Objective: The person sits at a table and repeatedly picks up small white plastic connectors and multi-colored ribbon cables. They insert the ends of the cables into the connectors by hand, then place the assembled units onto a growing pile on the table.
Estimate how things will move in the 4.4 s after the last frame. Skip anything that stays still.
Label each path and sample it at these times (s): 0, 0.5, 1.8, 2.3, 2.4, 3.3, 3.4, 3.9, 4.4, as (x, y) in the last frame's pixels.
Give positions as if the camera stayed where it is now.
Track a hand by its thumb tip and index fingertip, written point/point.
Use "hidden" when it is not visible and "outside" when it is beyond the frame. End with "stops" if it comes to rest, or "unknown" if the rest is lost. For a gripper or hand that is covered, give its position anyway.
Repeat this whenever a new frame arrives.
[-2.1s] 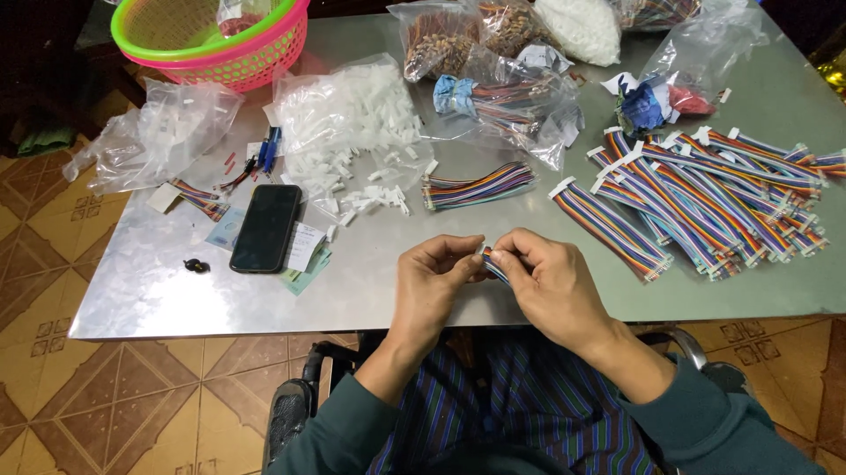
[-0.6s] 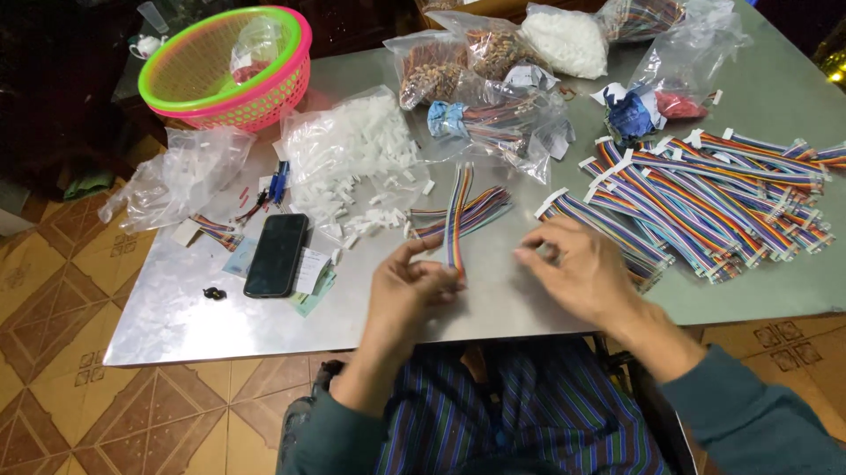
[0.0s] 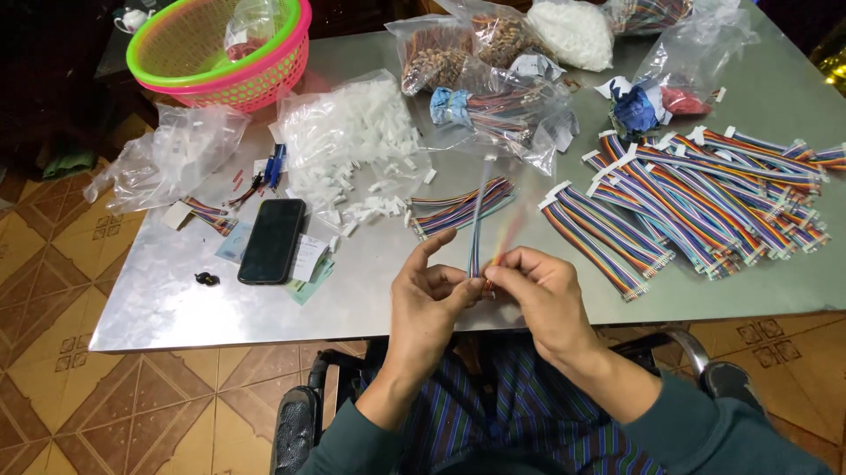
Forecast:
rainbow ribbon cable: (484, 237) (503, 249) (520, 318) (531, 297) (534, 296) (524, 277) (506, 267) (500, 272) (502, 273)
left hand: (483, 283)/(455, 232) (496, 305)/(471, 240) (502, 274)/(491, 272) (453, 245)/(440, 231) (407, 226)/(399, 216) (455, 253)/(459, 250) (459, 252)/(466, 248) stops
right hand: (485, 267)/(483, 275) (478, 268)/(486, 269) (492, 296)/(493, 301) (491, 261)/(493, 263) (496, 263)/(496, 265) (489, 265)/(489, 270) (489, 265)/(491, 274) (482, 272)/(488, 282) (483, 276)/(487, 284)

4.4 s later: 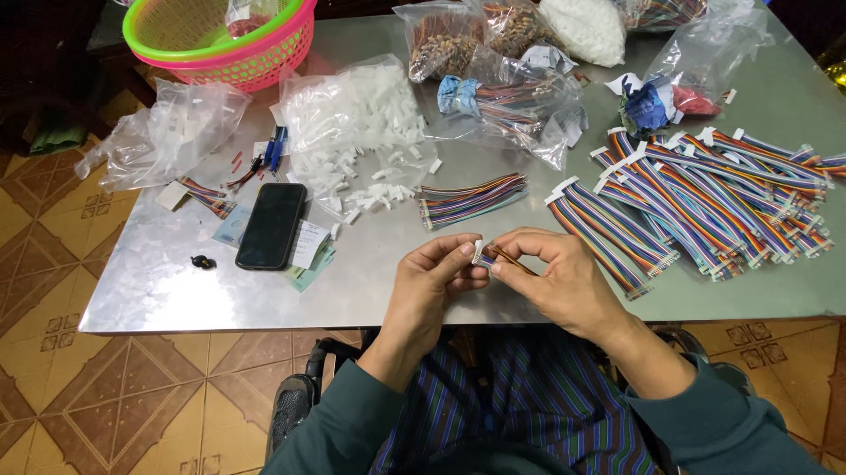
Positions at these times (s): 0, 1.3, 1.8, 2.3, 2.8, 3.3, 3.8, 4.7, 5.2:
left hand: (471, 245)/(477, 239) (479, 264)/(480, 242) (477, 262)/(478, 242) (478, 260)/(481, 240) (479, 264)/(482, 246) (478, 266)/(485, 246) (476, 261)/(479, 243) (482, 246)/(490, 260) (482, 249)/(485, 267)

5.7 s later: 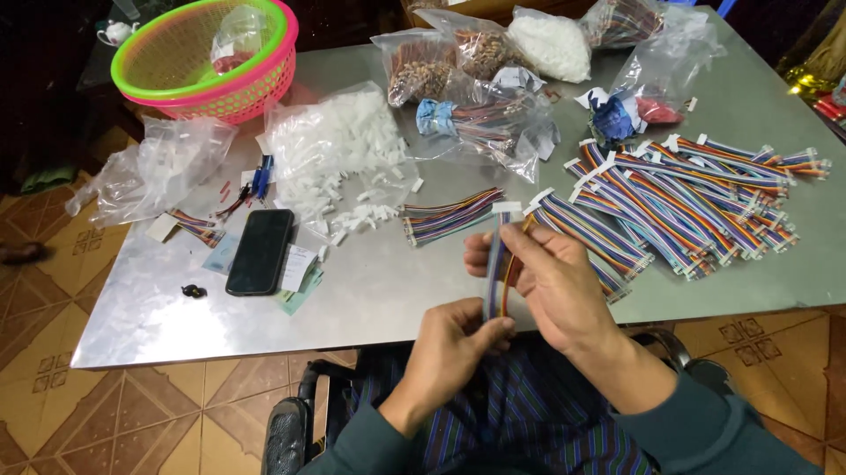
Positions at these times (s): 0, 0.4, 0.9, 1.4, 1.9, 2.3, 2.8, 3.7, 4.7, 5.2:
rainbow ribbon cable: (500, 269) (479, 257) (502, 280) (509, 338) (509, 331) (517, 330) (521, 338) (520, 338) (519, 343) (515, 346)
small white plastic connector: (506, 207) (472, 189) (504, 211) (487, 241) (469, 270) (455, 293) (458, 277) (457, 276) (469, 272) (469, 272)
left hand: (511, 322)/(511, 332) (495, 306)/(492, 322) (520, 334)/(517, 342) (488, 281)/(471, 253) (465, 265)/(469, 263) (463, 283)/(460, 271) (455, 269)/(456, 260) (454, 266)/(452, 259) (472, 282)/(464, 262) (473, 281)/(463, 263)
right hand: (505, 231)/(485, 237) (481, 293)/(484, 303) (511, 237)/(511, 240) (478, 278)/(480, 282) (465, 276)/(463, 277) (477, 269)/(476, 269) (470, 279)/(473, 283) (470, 283)/(471, 287) (478, 278)/(479, 285) (481, 279)/(479, 283)

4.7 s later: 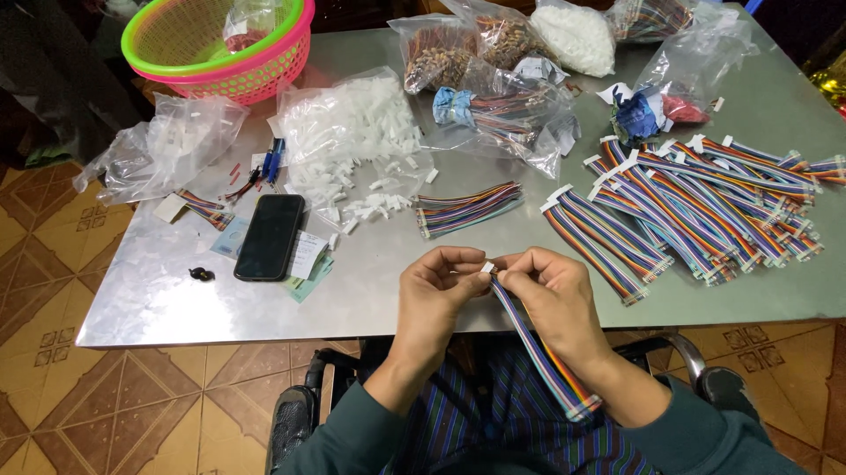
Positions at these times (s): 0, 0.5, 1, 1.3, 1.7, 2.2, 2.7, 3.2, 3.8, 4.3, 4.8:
rainbow ribbon cable: (537, 343) (533, 346) (525, 332) (525, 332) (528, 332) (527, 331) (521, 314) (578, 276) (590, 271) (594, 247) (593, 258)
small white plastic connector: (488, 268) (488, 268) (475, 263) (476, 264) (477, 264) (478, 264) (464, 266) (522, 228) (529, 226) (553, 210) (548, 212)
rainbow ribbon cable: hidden hidden hidden hidden hidden hidden (476, 215) (476, 215) (480, 203) (468, 211) (457, 218)
left hand: (491, 278)/(481, 257) (492, 277)/(481, 258) (481, 270)/(474, 253) (481, 272)/(475, 255) (479, 271)/(475, 257) (481, 268)/(480, 256) (461, 260)/(454, 244) (441, 234)/(441, 213) (430, 225)/(436, 218) (451, 245)/(431, 197) (431, 246)/(420, 210)
right hand: (498, 274)/(498, 282) (500, 276)/(498, 280) (494, 267)/(489, 277) (495, 270)/(483, 278) (498, 273)/(485, 280) (494, 272)/(481, 276) (487, 285)/(480, 285) (552, 245)/(546, 241) (560, 243)/(551, 235) (549, 251)/(548, 238) (498, 267)/(489, 260)

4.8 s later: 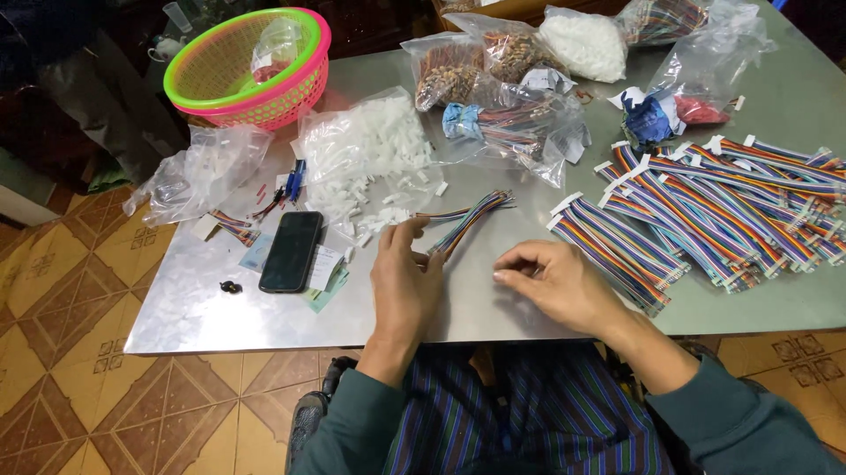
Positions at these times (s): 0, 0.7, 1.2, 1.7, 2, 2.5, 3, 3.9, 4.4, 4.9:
rainbow ribbon cable: (464, 226) (505, 227) (500, 230) (490, 236) (504, 249) (521, 264) (544, 296) (525, 336) (514, 318) (522, 308)
left hand: (436, 258)/(425, 224) (488, 266)/(478, 251) (505, 296)/(495, 287) (489, 292)/(491, 298) (500, 301)/(498, 306) (506, 318)/(503, 329) (537, 352)/(532, 362) (489, 286)/(487, 290) (474, 272)/(474, 279) (359, 255)/(350, 252)
right hand: (501, 277)/(494, 270) (501, 244)/(501, 251) (502, 267)/(503, 271) (489, 286)/(493, 290) (475, 288)/(479, 291) (496, 281)/(505, 283) (527, 254)/(536, 256) (483, 308)/(490, 312) (467, 284)/(467, 288) (482, 276)/(484, 279)

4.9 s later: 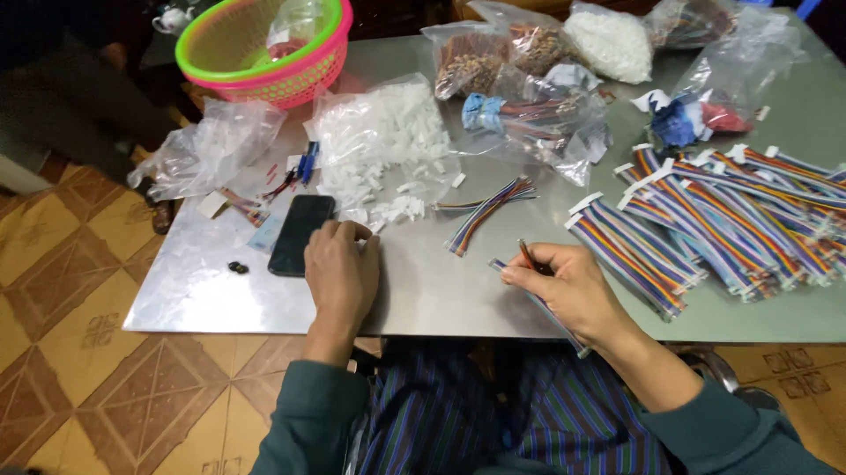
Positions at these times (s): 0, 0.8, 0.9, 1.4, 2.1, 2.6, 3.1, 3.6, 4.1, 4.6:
rainbow ribbon cable: (541, 305) (523, 266) (522, 268) (518, 269) (520, 269) (517, 253) (512, 254) (499, 254) (509, 256) (538, 279)
left hand: (373, 243)/(365, 239) (480, 254)/(483, 246) (479, 251)/(485, 243) (482, 253)/(492, 243) (487, 270)/(489, 247) (486, 254)/(488, 229) (485, 256)/(487, 232) (479, 252)/(481, 232) (483, 253)/(487, 232) (488, 257)/(492, 236)
right hand: (503, 270)/(504, 273) (503, 268)/(505, 275) (506, 271)/(506, 276) (504, 274)/(509, 280) (511, 274)/(523, 286) (509, 258)/(518, 269) (509, 253)/(519, 269) (502, 250)/(503, 260) (505, 255)/(513, 267) (504, 261)/(515, 270)

